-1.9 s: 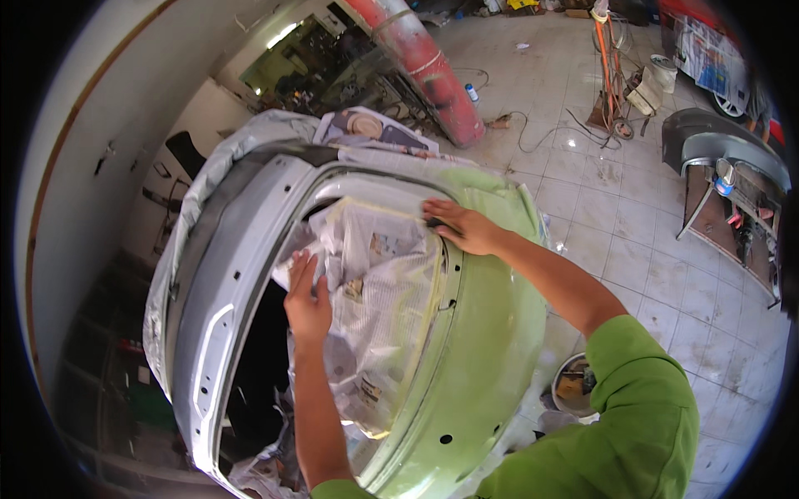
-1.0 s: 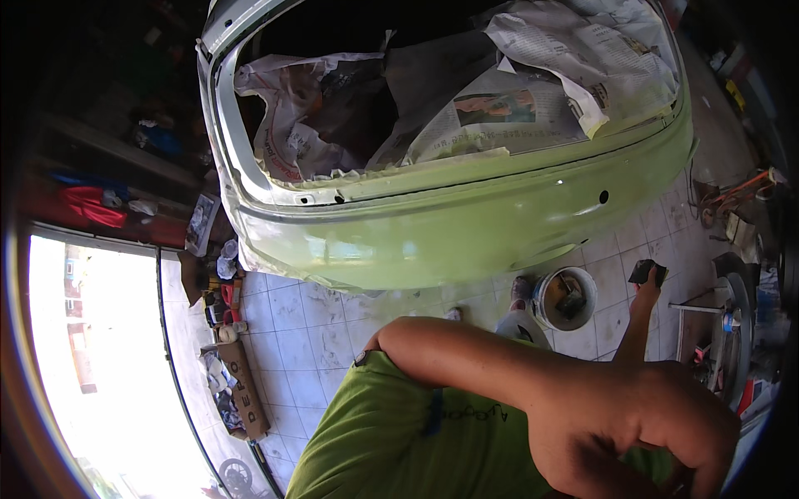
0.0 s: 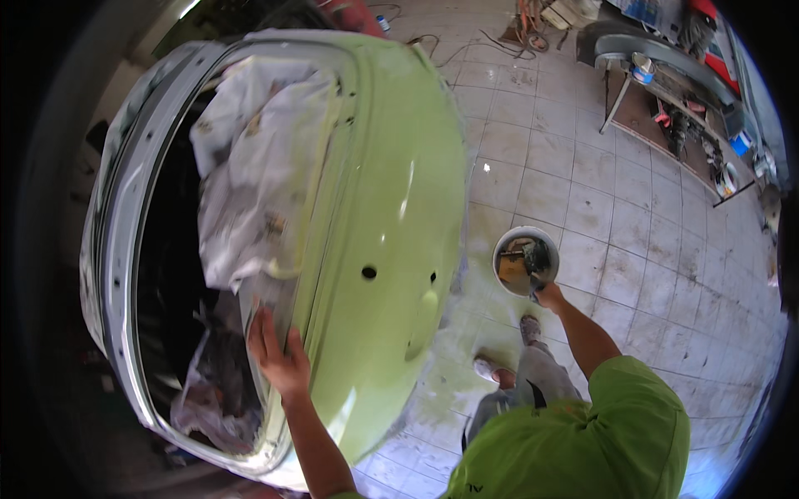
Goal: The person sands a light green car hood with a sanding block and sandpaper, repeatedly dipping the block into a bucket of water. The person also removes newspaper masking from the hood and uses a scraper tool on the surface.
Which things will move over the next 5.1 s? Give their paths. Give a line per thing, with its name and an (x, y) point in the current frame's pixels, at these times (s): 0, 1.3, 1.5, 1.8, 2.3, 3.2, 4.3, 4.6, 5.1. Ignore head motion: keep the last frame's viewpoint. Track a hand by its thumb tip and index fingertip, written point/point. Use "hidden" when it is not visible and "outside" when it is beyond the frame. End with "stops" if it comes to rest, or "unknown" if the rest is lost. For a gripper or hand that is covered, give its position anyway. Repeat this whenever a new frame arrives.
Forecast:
yellow sanding block wrapped in black sandpaper: (537, 291) (386, 156) (378, 129) (373, 111) (371, 115) (393, 111) (376, 92) (355, 271) (364, 248)
left hand: (289, 334)/(263, 317) (295, 330)/(267, 326) (297, 337)/(270, 331) (294, 334)/(272, 325) (291, 344)/(269, 335) (293, 344)/(268, 341) (294, 338)/(268, 333) stops
right hand: (534, 291)/(535, 290) (386, 167)/(384, 130) (370, 142)/(368, 110) (368, 115)/(371, 87) (364, 115)/(360, 91) (390, 123)/(380, 100) (378, 98)/(361, 82) (376, 283)/(348, 265) (372, 252)/(349, 225)

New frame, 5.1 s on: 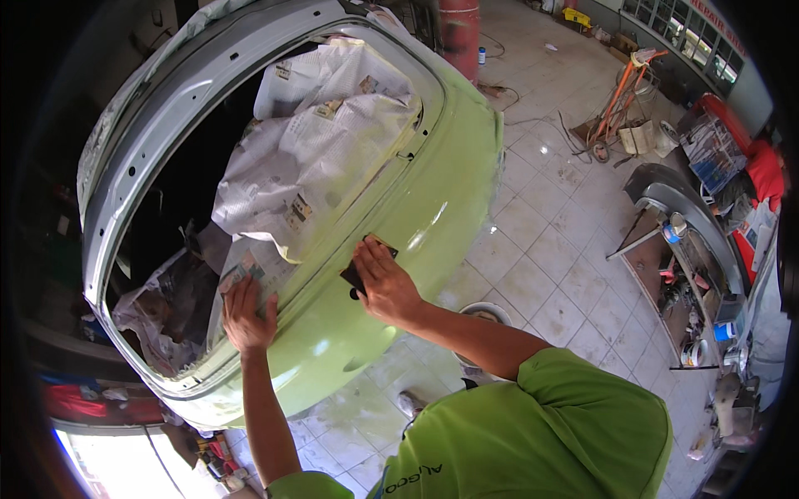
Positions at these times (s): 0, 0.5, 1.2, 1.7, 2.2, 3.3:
yellow sanding block wrapped in black sandpaper: (368, 266) (350, 295) (415, 218) (374, 287) (408, 227) (465, 179)
right hand: (373, 271)/(367, 240) (354, 300)/(345, 278) (410, 233)/(405, 206) (368, 300)/(373, 256) (404, 236)/(415, 206) (452, 191)/(464, 175)

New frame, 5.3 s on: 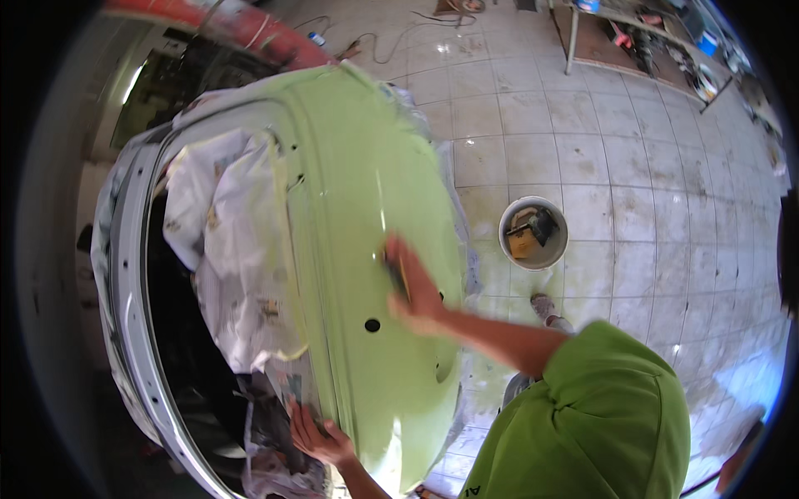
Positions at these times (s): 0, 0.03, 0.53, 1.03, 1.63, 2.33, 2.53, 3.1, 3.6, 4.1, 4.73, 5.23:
yellow sanding block wrapped in black sandpaper: (397, 274) (405, 313) (381, 206) (399, 201) (438, 253) (459, 327) (428, 197) (409, 364) (395, 384) (389, 263) (533, 266) (575, 230)
left hand: (325, 413)/(302, 401) (325, 415)/(302, 403) (326, 415)/(303, 402) (319, 420)/(299, 402) (323, 418)/(303, 401) (310, 430)/(291, 408) (325, 421)/(302, 396) (327, 394)/(300, 378) (331, 397)/(300, 380) (336, 400)/(301, 381) (341, 410)/(294, 394) (358, 394)/(311, 384)
right hand: (384, 268)/(391, 221) (392, 317)/(396, 266) (368, 240)/(376, 188) (386, 235)/(399, 186) (421, 251)/(438, 218) (449, 324)/(463, 302) (423, 230)/(434, 206) (406, 365)/(411, 340) (390, 385)/(395, 356) (390, 297)/(385, 264) (531, 274)/(532, 260) (540, 244)/(541, 245)

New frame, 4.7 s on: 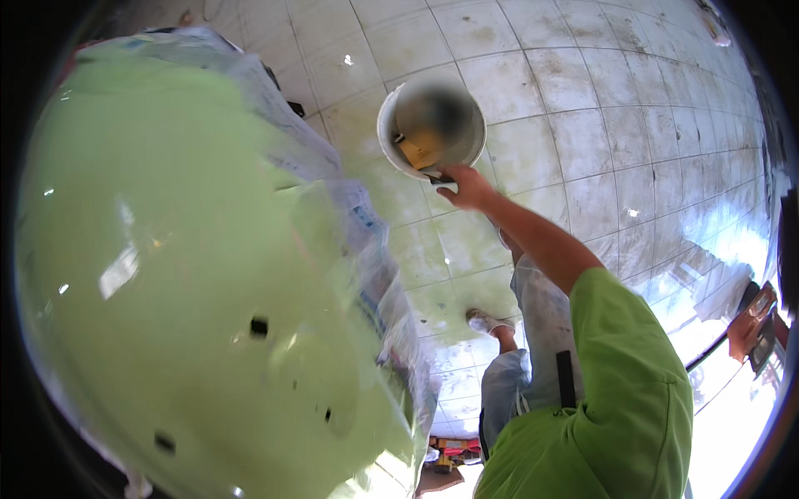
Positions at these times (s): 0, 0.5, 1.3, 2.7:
yellow sanding block wrapped in black sandpaper: (443, 178) (489, 113) outside outside
left hand: outside (256, 492)/(207, 495) (353, 484)/(309, 487) (446, 483)/(441, 484)
right hand: (445, 191)/(440, 171) (448, 144)/(450, 145) outside outside

